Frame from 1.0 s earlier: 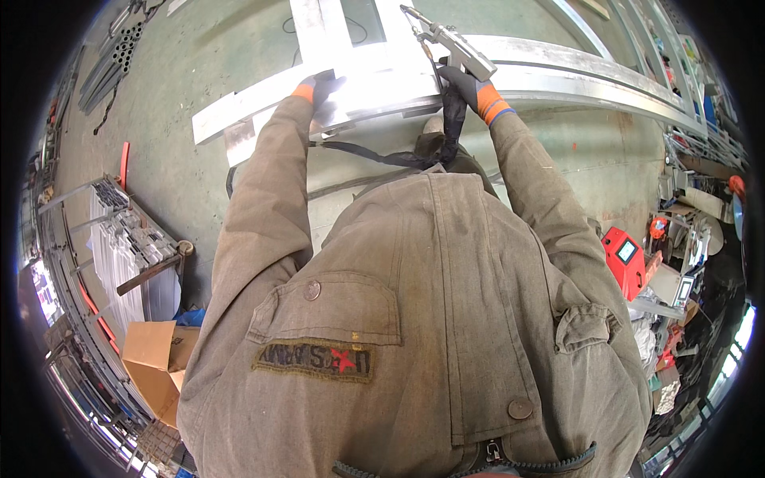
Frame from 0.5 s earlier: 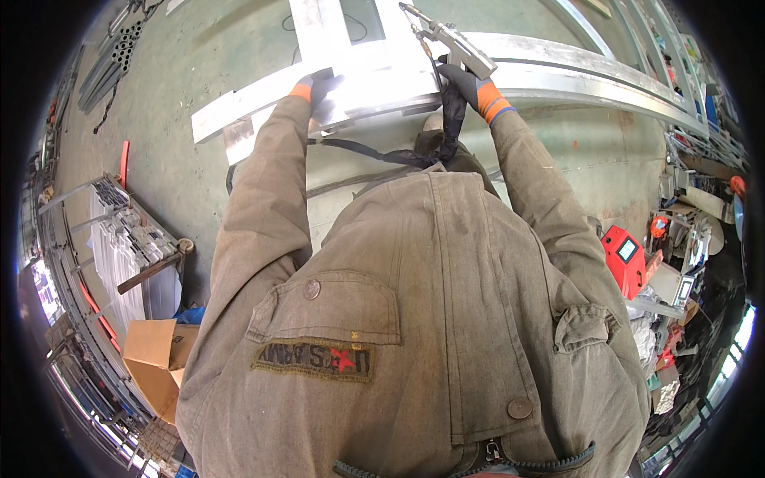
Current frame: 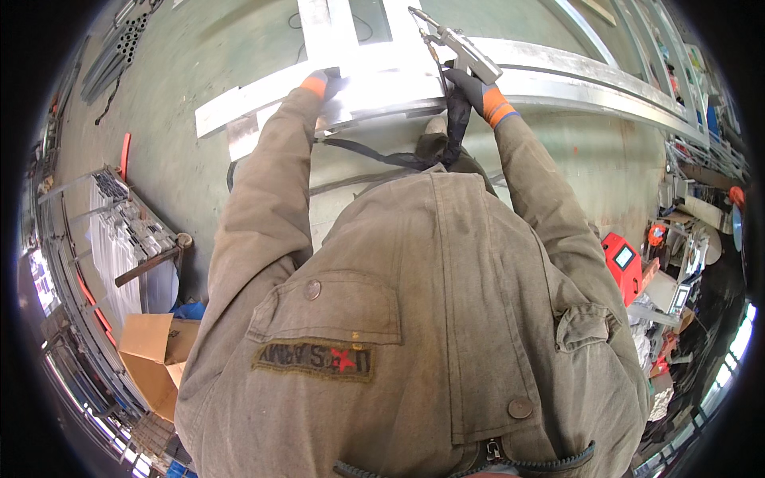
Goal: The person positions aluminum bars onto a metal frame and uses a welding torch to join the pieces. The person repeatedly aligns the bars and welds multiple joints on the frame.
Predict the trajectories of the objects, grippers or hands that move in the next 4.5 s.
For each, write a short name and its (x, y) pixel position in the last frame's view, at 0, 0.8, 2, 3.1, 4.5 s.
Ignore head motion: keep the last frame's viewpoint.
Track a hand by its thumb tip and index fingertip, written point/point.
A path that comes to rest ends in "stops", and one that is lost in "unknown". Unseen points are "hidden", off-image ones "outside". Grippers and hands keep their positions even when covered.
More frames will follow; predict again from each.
welding torch with black hose: (470, 56) (475, 52) (604, 174) (436, 50) (427, 71)
aluminum crossbar: (343, 29) (354, 45) (352, 33) (332, 51) (335, 61)
left hand: (353, 80)/(346, 74) (364, 116)/(353, 101) (373, 101)/(359, 86) (351, 115)/(347, 122) (353, 119)/(342, 129)
right hand: (448, 73)/(446, 70) (455, 70)/(452, 68) (574, 183)/(574, 161) (448, 35)/(437, 50) (443, 55)/(432, 72)

